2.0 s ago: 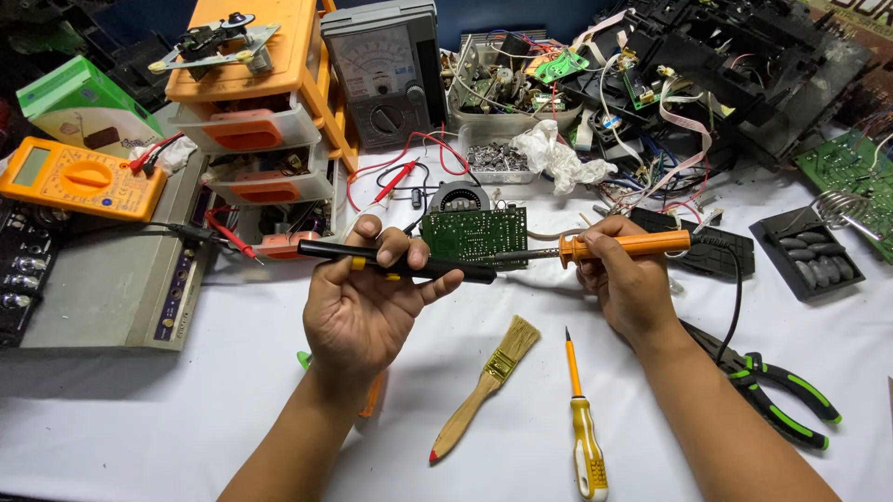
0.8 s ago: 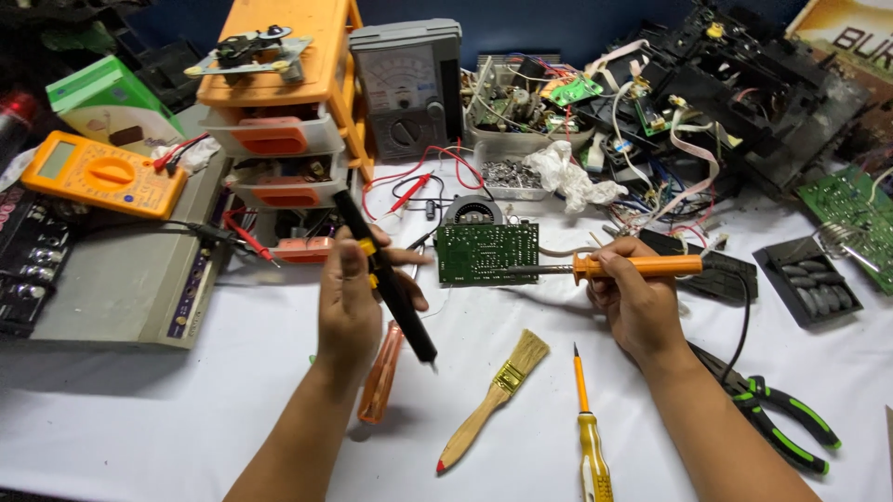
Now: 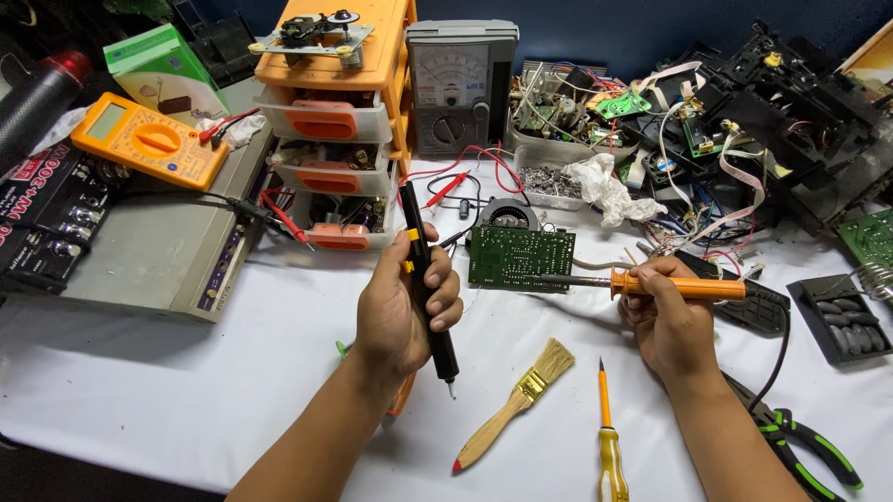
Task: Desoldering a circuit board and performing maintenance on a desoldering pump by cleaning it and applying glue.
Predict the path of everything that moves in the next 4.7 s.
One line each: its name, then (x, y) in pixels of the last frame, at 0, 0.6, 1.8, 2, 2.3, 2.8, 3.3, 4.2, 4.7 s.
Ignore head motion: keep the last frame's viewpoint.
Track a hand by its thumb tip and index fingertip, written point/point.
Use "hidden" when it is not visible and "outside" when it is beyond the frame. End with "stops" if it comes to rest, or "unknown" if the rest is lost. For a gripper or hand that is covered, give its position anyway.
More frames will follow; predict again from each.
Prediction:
black and yellow desoldering pump: (428, 283) (428, 285) (435, 240) (439, 254) (447, 249) (460, 227) (479, 245) (467, 237) (460, 256)
left hand: (401, 234)/(434, 238) (401, 233)/(432, 239) (444, 250)/(423, 213) (461, 261)/(442, 237) (458, 252)/(440, 228) (463, 224)/(447, 199) (489, 245)/(486, 231) (465, 233)/(464, 220) (426, 241)/(440, 229)
right hand: (645, 270)/(634, 273) (647, 270)/(636, 272) (641, 273)/(629, 278) (636, 278)/(625, 281) (663, 272)/(649, 280) (663, 271)/(650, 278) (658, 279)/(647, 285) (656, 271)/(644, 279) (624, 309)/(642, 283)

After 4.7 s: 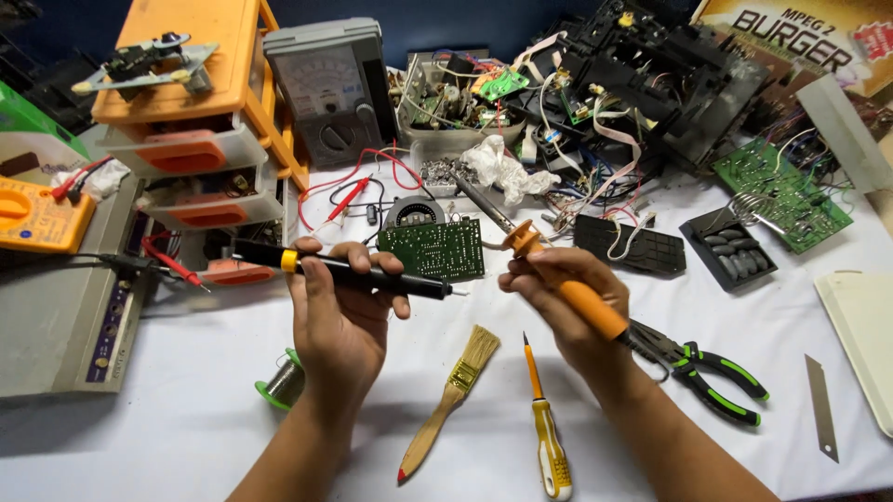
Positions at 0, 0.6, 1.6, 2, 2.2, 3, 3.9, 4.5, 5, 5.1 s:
black and yellow desoldering pump: (343, 271) (320, 286) (317, 286) (284, 276) (278, 276) (304, 269) (360, 260) stops
orange-handled soldering iron: (541, 257) (490, 266) (483, 261) (503, 252) (489, 134) (483, 131) (560, 260) (551, 261) stops
left hand: (301, 263)/(317, 247) (276, 286)/(293, 261) (277, 288)/(294, 263) (235, 279)/(250, 257) (228, 277)/(243, 256) (266, 267)/(278, 243) (368, 258)/(373, 251) stops
right hand: (515, 288)/(527, 259) (472, 307)/(478, 271) (464, 294)/(466, 269) (482, 270)/(482, 250) (481, 159)/(464, 141) (465, 149)/(459, 135) (566, 249)/(557, 250) (557, 251)/(550, 251) stops

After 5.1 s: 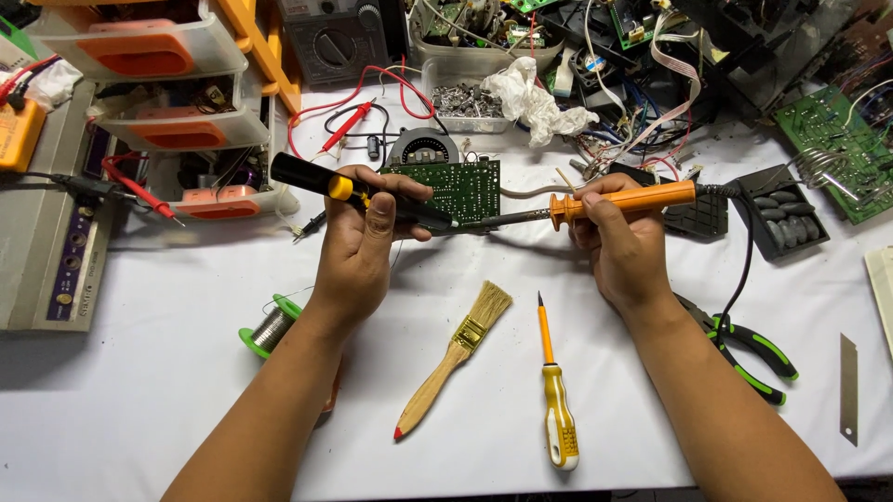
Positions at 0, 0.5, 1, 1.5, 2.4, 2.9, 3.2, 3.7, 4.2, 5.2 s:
black and yellow desoldering pump: (367, 195) (367, 195) (367, 196) (367, 195) (368, 194) (368, 195) (368, 196) (370, 195) (366, 194) (311, 203)
orange-handled soldering iron: (582, 208) (584, 207) (585, 207) (583, 205) (580, 205) (580, 205) (578, 205) (579, 202) (580, 204) (647, 146)
left hand: (377, 196)/(381, 186) (377, 196)/(381, 186) (377, 196)/(381, 186) (382, 197)/(381, 182) (380, 195)/(387, 184) (380, 196)/(386, 186) (383, 196)/(387, 186) (383, 196)/(381, 177) (378, 195)/(381, 172) (322, 205)/(318, 184)
right hand: (589, 196)/(579, 198) (591, 196)/(581, 197) (594, 194)/(583, 196) (590, 191)/(580, 193) (588, 190)/(578, 195) (588, 191)/(577, 195) (584, 192)/(576, 196) (582, 190)/(577, 192) (584, 190)/(578, 193) (658, 130)/(646, 136)

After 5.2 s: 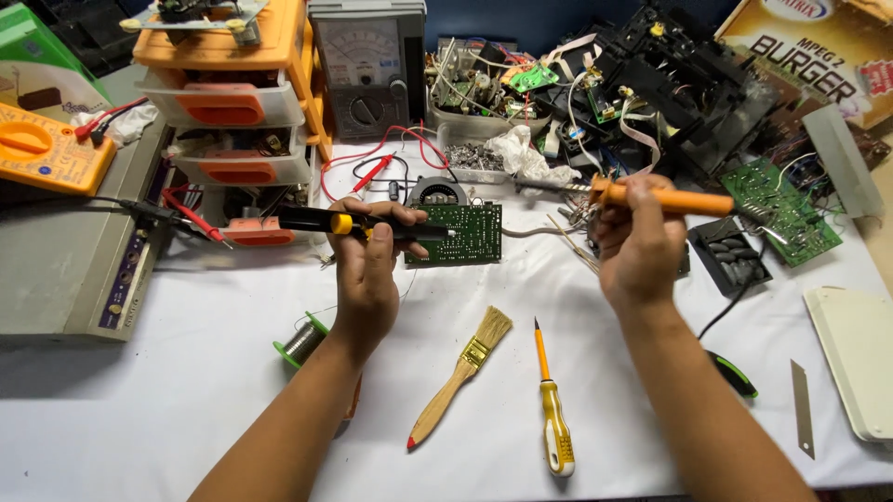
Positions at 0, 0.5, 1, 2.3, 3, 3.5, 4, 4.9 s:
black and yellow desoldering pump: (367, 226) (362, 219) (369, 220) (376, 223) (359, 223) (337, 229) (340, 230) (372, 221)
orange-handled soldering iron: (624, 195) (549, 241) (547, 236) (544, 237) (559, 233) (755, 240) outside (856, 249)
left hand: (377, 227)/(373, 212) (370, 222)/(367, 205) (381, 224)/(377, 208) (392, 222)/(393, 213) (375, 221)/(375, 211) (360, 225)/(354, 218) (362, 225)/(356, 218) (298, 229)/(378, 211)
right hand: (631, 183)/(623, 188) (557, 233)/(550, 236) (555, 234)/(544, 236) (552, 232)/(542, 235) (569, 227)/(560, 230) unknown

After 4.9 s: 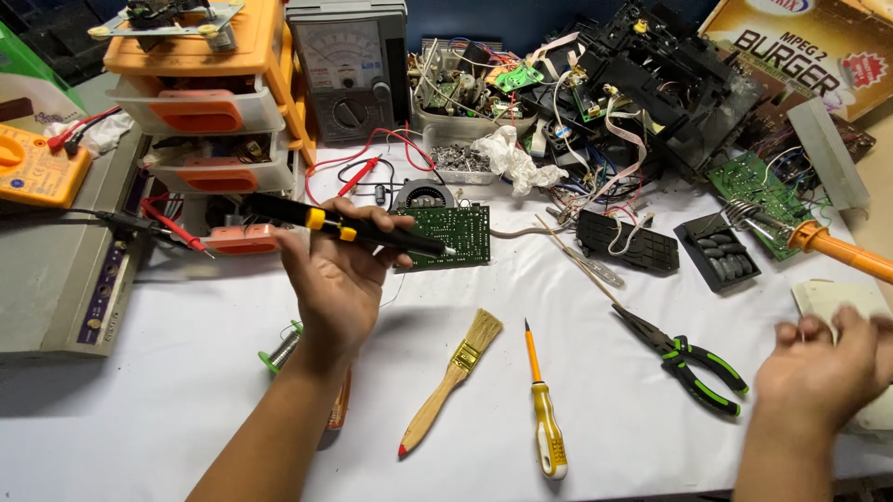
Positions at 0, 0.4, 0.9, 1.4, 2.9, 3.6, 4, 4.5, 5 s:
black and yellow desoldering pump: (349, 227) (383, 248) (369, 249) (425, 245) (449, 274) (437, 280) (437, 284) (440, 291) (453, 300)
left hand: (271, 238)/(355, 217) (353, 239)/(391, 250) (333, 241)/(363, 249) (354, 225)/(370, 198) (395, 223)/(393, 211) (376, 226)/(377, 222) (385, 223)/(391, 211) (384, 222)/(398, 215) (390, 219)/(393, 205)
right hand: (838, 315)/(868, 320) (460, 301)/(462, 249) (367, 271)/(370, 244) (416, 264)/(407, 224) (442, 286)/(444, 246) (429, 298)/(428, 257) (428, 305)/(428, 263) (428, 305)/(425, 265) (435, 298)/(423, 270)

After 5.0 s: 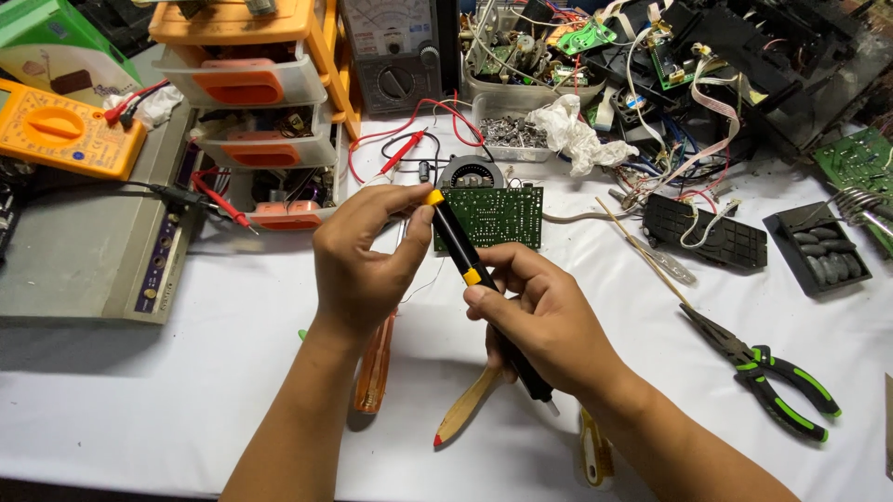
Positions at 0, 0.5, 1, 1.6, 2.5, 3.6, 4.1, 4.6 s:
black and yellow desoldering pump: (493, 297) (502, 306) (509, 307) (515, 298) (580, 217) (553, 216) (597, 194) (564, 240)
left hand: (426, 205)/(430, 188) (424, 203)/(439, 195) (426, 205)/(438, 203) (419, 207)/(429, 187) (500, 345)/(510, 283) (496, 342)/(516, 274) (490, 265)/(489, 253) (459, 247)/(459, 243)
right hand: (473, 294)/(461, 261) (489, 283)/(467, 273) (495, 278)/(476, 280) (511, 271)/(485, 228) (568, 262)/(532, 211) (538, 254)/(527, 221) (572, 216)/(563, 186) (519, 252)/(524, 220)

